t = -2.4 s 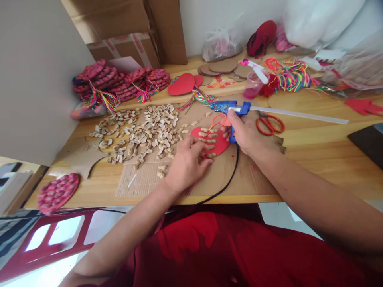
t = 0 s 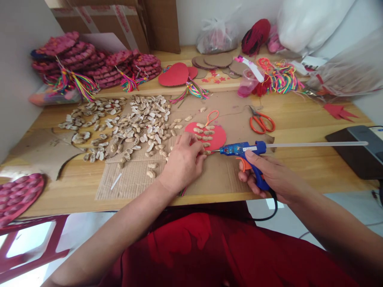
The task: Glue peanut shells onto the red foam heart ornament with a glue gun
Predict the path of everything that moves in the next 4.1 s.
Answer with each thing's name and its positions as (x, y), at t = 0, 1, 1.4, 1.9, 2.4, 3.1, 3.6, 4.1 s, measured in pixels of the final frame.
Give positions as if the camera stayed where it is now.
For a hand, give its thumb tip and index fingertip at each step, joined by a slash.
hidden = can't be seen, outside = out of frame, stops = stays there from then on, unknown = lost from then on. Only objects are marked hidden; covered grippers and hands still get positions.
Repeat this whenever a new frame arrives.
blue hot glue gun: (245, 150) (244, 150) (245, 150) (244, 150) (247, 138) (251, 121) (234, 110) hidden

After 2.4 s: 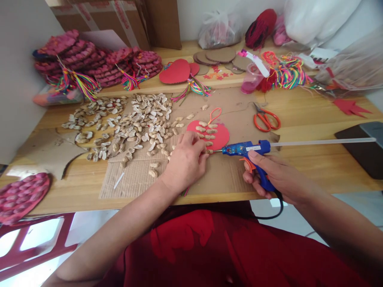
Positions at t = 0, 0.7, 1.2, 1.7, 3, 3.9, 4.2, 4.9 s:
blue hot glue gun: (251, 137) (256, 118) (238, 107) hidden (241, 106) (233, 108) stops
left hand: (203, 153)/(205, 153) (206, 152)/(211, 150) (204, 156)/(212, 153) (204, 155)/(211, 152) (203, 146)/(208, 150) (203, 144)/(207, 149) (204, 144)/(207, 149) (199, 146)/(202, 145)

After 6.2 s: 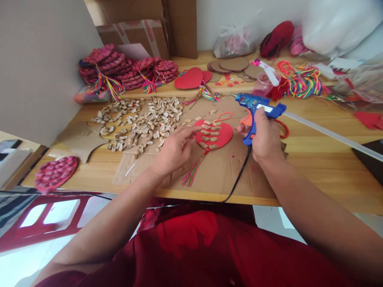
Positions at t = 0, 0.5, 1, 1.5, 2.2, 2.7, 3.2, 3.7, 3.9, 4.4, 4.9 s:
blue hot glue gun: (259, 105) (260, 105) (270, 99) (303, 173) (285, 177) (278, 174) (278, 173) stops
red foam heart ornament with peanut shells: (212, 135) (214, 138) (223, 144) (225, 147) (225, 153) stops
left hand: (192, 139)/(202, 128) (195, 128)/(203, 115) (213, 140)/(221, 143) (236, 150)/(242, 154) (230, 152)/(248, 149) (231, 153)/(242, 153) (232, 154)/(242, 154) (233, 155)/(244, 152) (233, 154)/(243, 153) (236, 153)/(240, 156) (236, 153)/(238, 156)
right hand: (259, 103)/(247, 116) (261, 99)/(248, 116) (275, 100)/(256, 112) (300, 169)/(279, 182) (282, 175)/(266, 189) (273, 172)/(262, 188) stops

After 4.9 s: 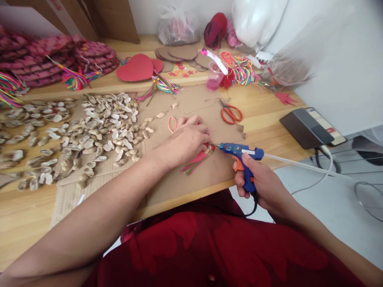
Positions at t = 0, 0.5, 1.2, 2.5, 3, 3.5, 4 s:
blue hot glue gun: (242, 151) (242, 152) (242, 152) (259, 149) (260, 139) (253, 122) (258, 122)
left hand: (206, 144)/(209, 146) (208, 145)/(210, 147) (204, 143)/(216, 137) unknown
right hand: (240, 152)/(236, 168) (240, 152)/(235, 168) (241, 152)/(235, 167) (259, 151)/(251, 163) (261, 140)/(251, 150) (254, 123)/(242, 132) (264, 119)/(243, 133)

